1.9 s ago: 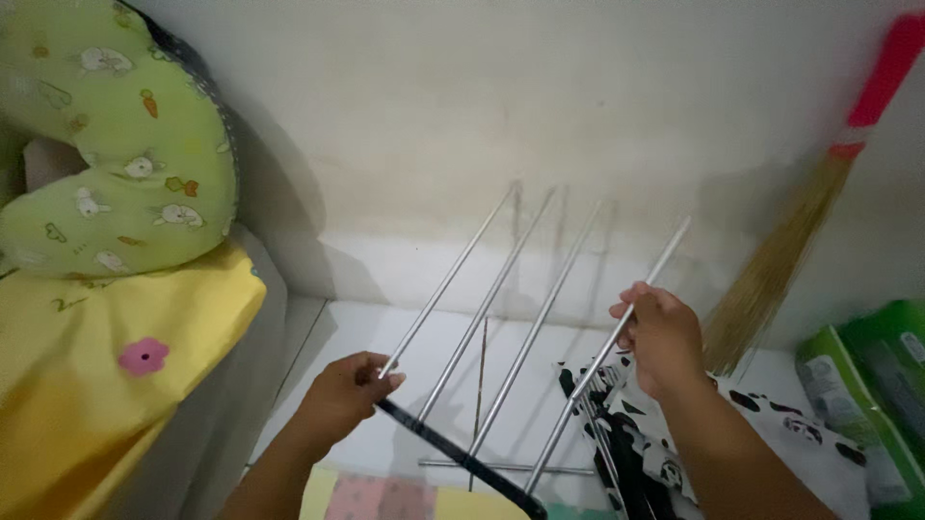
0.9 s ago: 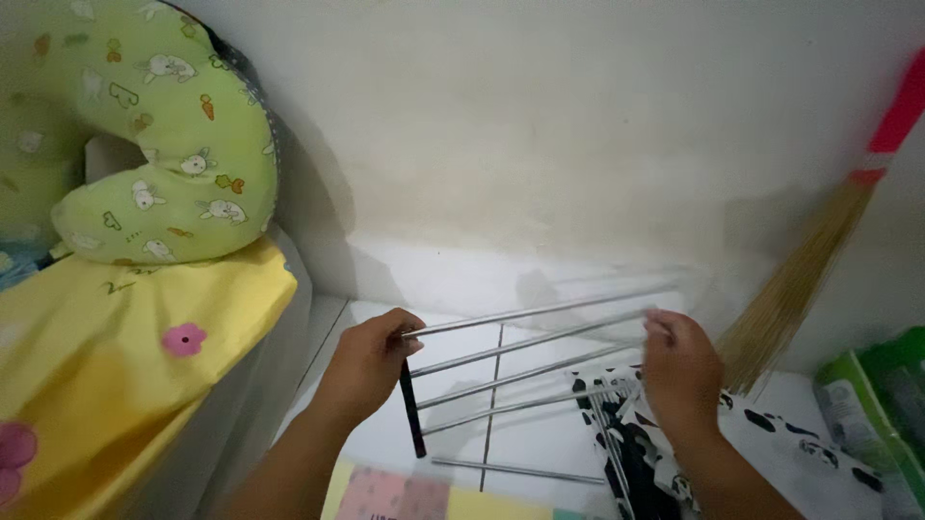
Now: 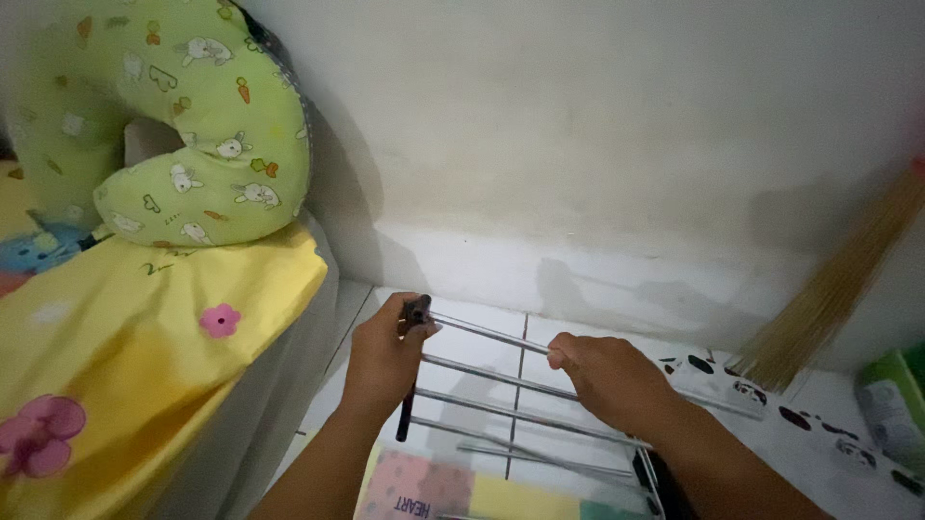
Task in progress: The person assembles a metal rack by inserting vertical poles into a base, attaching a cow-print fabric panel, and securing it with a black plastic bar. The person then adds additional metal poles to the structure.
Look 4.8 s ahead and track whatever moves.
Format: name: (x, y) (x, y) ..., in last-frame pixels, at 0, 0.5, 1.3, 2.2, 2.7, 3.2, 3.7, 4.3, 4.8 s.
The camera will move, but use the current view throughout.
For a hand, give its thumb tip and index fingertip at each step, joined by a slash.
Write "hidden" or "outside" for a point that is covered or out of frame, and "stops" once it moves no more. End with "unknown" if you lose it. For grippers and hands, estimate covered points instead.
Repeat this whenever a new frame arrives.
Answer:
black plastic bar: (412, 370) (376, 353) (407, 359) (409, 377) (416, 345) (415, 326) (420, 323) (416, 330) (399, 332)
silver metal rod: (593, 364) (622, 373) (641, 464) hidden hidden hidden hidden hidden hidden
silver metal rod: (564, 394) (526, 391) (539, 448) (549, 370) (594, 358) (589, 368) (569, 405) (562, 410) (591, 403)
silver metal rod: (549, 422) (517, 414) (513, 454) (541, 409) (557, 405) (544, 428) (528, 450) (521, 452) (536, 427)
silver metal rod: (532, 452) (492, 431) (489, 464) (528, 451) (537, 453) (491, 479) (460, 470) (456, 475) (474, 468)
left hand: (433, 326)/(423, 308) (389, 316)/(380, 305) (425, 323)/(418, 307) (430, 311)/(418, 293) (430, 311)/(425, 304) (424, 309)/(433, 301) (429, 301)/(440, 298) (423, 306)/(435, 302) (401, 316)/(410, 312)
right hand: (561, 362)/(562, 368) (604, 353)/(587, 356) (638, 485)/(658, 494) (535, 389)/(532, 360) (556, 360)/(552, 343) (552, 361)/(555, 369) (552, 380)/(547, 407) (552, 397)/(548, 427) (564, 402)/(574, 410)

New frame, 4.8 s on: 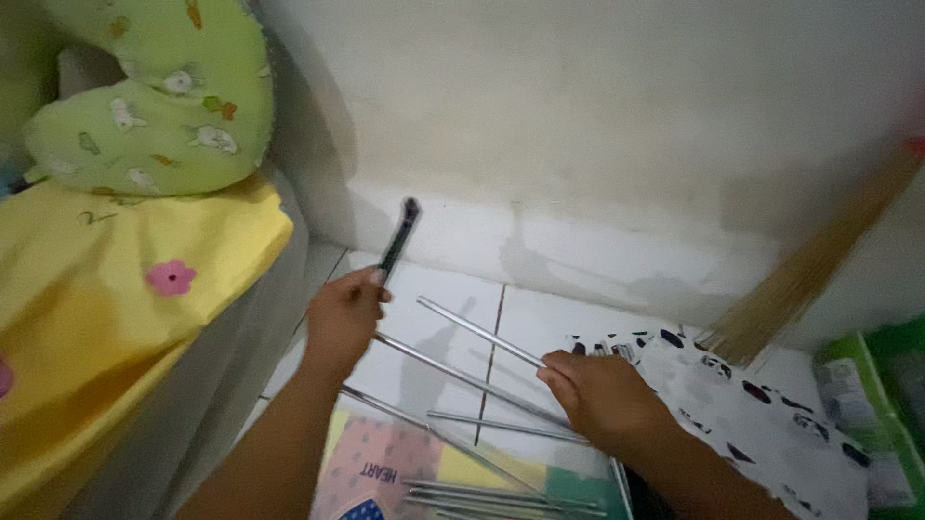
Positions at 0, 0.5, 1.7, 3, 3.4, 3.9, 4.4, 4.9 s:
black plastic bar: (373, 299) (378, 315) (378, 313) (397, 273) (401, 279) (413, 286) (354, 279) (377, 287)
silver metal rod: (571, 377) (629, 439) hidden hidden hidden hidden hidden hidden
silver metal rod: (513, 400) (506, 440) (535, 380) (538, 381) (584, 371) (535, 402) (631, 409) (618, 446)
silver metal rod: (448, 441) (428, 460) (511, 445) (489, 440) (523, 438) (483, 443) (466, 421) (496, 429)
left hand: (375, 282)/(385, 278) (387, 294)/(397, 294) (384, 278)/(395, 277) (401, 261)/(414, 273) (399, 260)/(416, 286) (414, 271)/(430, 286) (351, 271)/(364, 294) (374, 278)/(392, 285)
right hand: (544, 376)/(554, 384) (627, 422)/(642, 440) (530, 385)/(527, 361) (530, 368)/(525, 400) (537, 366)/(547, 373) (532, 385)/(533, 429) (621, 390)/(629, 411) (625, 454)/(642, 465)

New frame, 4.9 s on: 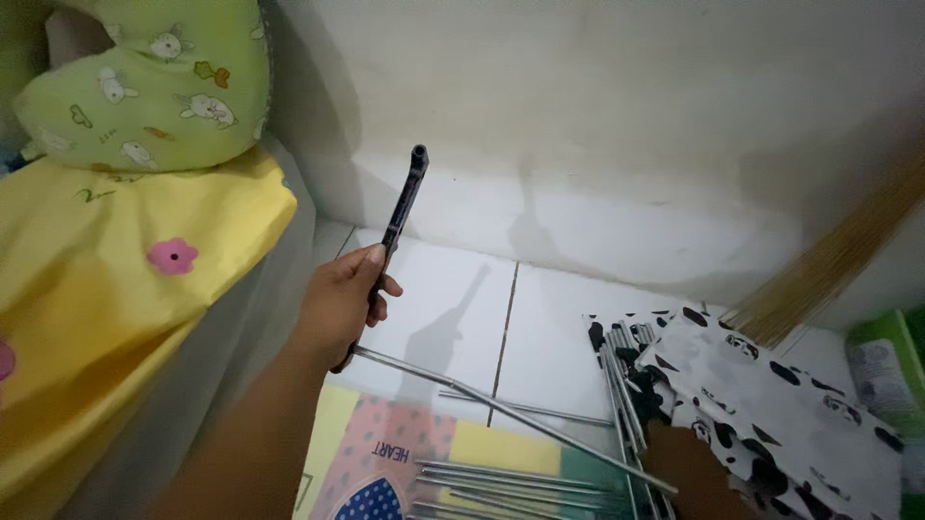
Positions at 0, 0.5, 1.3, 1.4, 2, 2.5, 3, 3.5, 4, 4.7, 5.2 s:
black plastic bar: (382, 260) (393, 256) (443, 213) (444, 207) (369, 207) (450, 415) (481, 413) stops
silver metal rod: (509, 412) (536, 387) (638, 399) (637, 401) (613, 403) (646, 426) (638, 439) stops
left hand: (378, 251)/(398, 258) (391, 241)/(411, 249) (424, 257)/(437, 254) (419, 250)/(435, 240) (354, 243)/(367, 249) (446, 428)/(437, 402) (478, 453)/(456, 424) (436, 338)/(420, 328) (202, 239)/(229, 204) (276, 255)/(310, 232) (460, 320)/(453, 304)
right hand: (640, 434)/(658, 446) (558, 351)/(562, 344) (532, 351)/(529, 329) (533, 349)/(535, 342) (588, 334)/(575, 371) (633, 407)/(651, 413) (630, 441)/(641, 422) (626, 341)/(618, 349) (721, 251)/(683, 216) (640, 274)/(622, 247) (586, 327)/(588, 312)

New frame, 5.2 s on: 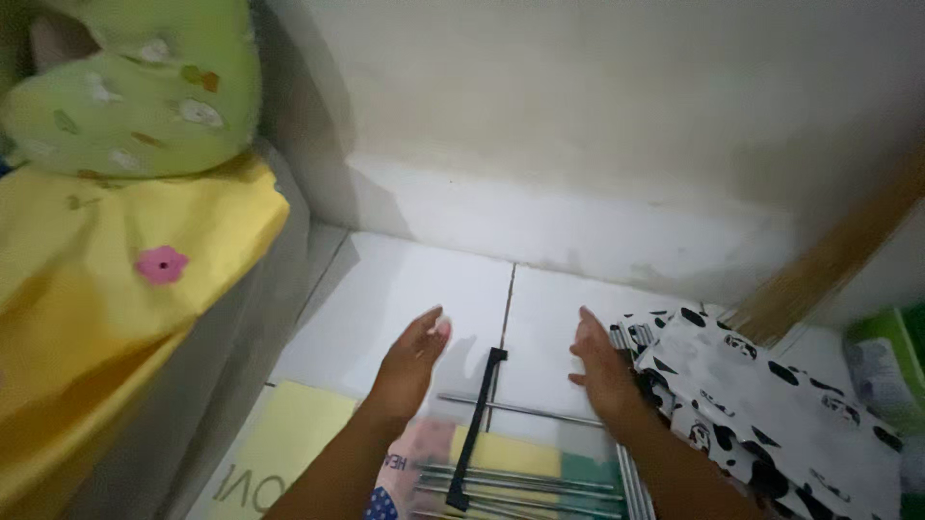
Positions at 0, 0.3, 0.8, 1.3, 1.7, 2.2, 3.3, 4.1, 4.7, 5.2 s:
black plastic bar: (476, 428) (476, 428) (480, 421) (492, 397) (489, 350) (463, 277) (466, 302) (456, 195) (481, 241) (489, 260)
silver metal rod: (629, 446) (627, 447) (625, 448) (623, 445) (634, 361) (637, 336) (681, 296) (708, 303) (673, 318) (711, 326)
left hand: (448, 326)/(442, 308) (484, 412)/(472, 387) (494, 429)/(476, 390) (493, 403)/(488, 367) (504, 334)/(515, 314) (489, 232)/(496, 246) (440, 212)/(467, 191) (460, 197)/(472, 152) (472, 231)/(488, 206) (471, 278)/(486, 286)
right hand: (579, 331)/(582, 315) (549, 373)/(559, 359) (628, 396)/(646, 395) (621, 406)/(630, 389) (588, 342)/(590, 337) (560, 302)/(565, 300) (588, 274)/(567, 222) (622, 276)/(563, 203) (608, 283)/(593, 271) (585, 322)/(569, 300)

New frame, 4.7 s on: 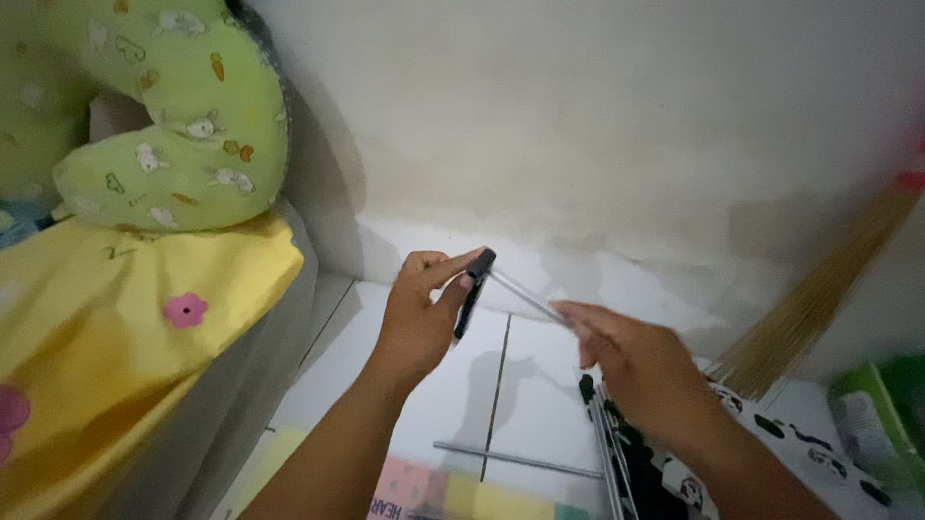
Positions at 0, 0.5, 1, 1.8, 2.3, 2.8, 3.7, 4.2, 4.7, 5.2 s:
black plastic bar: (473, 293) (480, 309) (471, 296) (463, 301) (457, 290) (454, 287) (432, 304) (420, 313) (414, 311) (421, 307)
silver metal rod: hidden hidden hidden hidden hidden hidden hidden (625, 504) (631, 486) (693, 394)
silver metal rod: (636, 361) (669, 368) (643, 415) (620, 427) (601, 420) (604, 419) (567, 383) (563, 383) (563, 394) (563, 424)
left hand: (465, 285)/(479, 263) (465, 325)/(479, 333) (456, 344)/(464, 329) (456, 325)/(453, 331) (449, 315)/(445, 320) (447, 318)/(447, 323) (429, 338)/(430, 339) (421, 348)/(422, 351) (403, 343)/(414, 349) (399, 343)/(412, 350)
right hand: (582, 330)/(571, 320) (563, 365)/(550, 345) (536, 387)/(537, 379) (528, 404)/(535, 395) (517, 407)/(524, 399) (516, 400)/(533, 408) (667, 394)/(663, 387) outside (646, 492)/(654, 498) (692, 399)/(696, 394)

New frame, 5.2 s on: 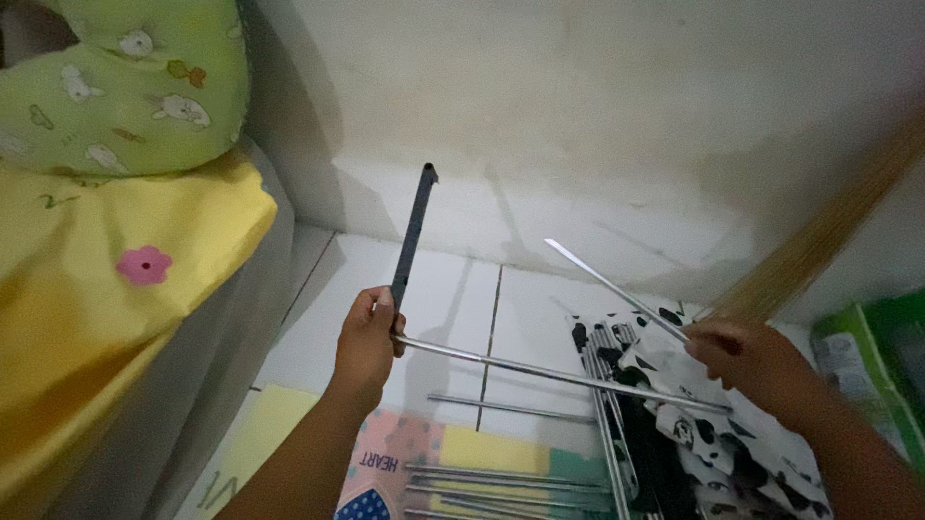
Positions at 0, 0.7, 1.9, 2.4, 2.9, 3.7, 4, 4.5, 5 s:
black plastic bar: (408, 257) (403, 261) (415, 275) (420, 287) (407, 360) (402, 376) (397, 360) (393, 345) (388, 345)
silver metal rod: hidden hidden hidden hidden hidden (597, 423) (581, 369) (578, 352) (580, 346)
silver metal rod: (691, 342) (577, 334) (575, 368) (572, 374) (549, 445) (524, 446) (518, 418) (528, 406) (539, 398)
silver metal rod: (561, 376) (549, 393) (541, 437) (549, 439) (473, 486) (464, 493) (488, 479) (509, 472) (528, 471)
left hand: (385, 297)/(399, 304) (374, 293)/(400, 288) (395, 315)/(408, 292) (397, 324)/(408, 309) (416, 347)/(422, 357) (404, 362)/(405, 393) (391, 354)/(400, 369) (384, 335)/(402, 351) (383, 332)/(395, 315)
right hand: (690, 347)/(692, 342) (575, 344)/(572, 331) (563, 369)/(546, 364) (565, 370)/(553, 374) (586, 393)/(590, 391) (595, 430)/(599, 417) (572, 366)/(570, 351) (547, 356)/(524, 334) (547, 351)/(525, 330)

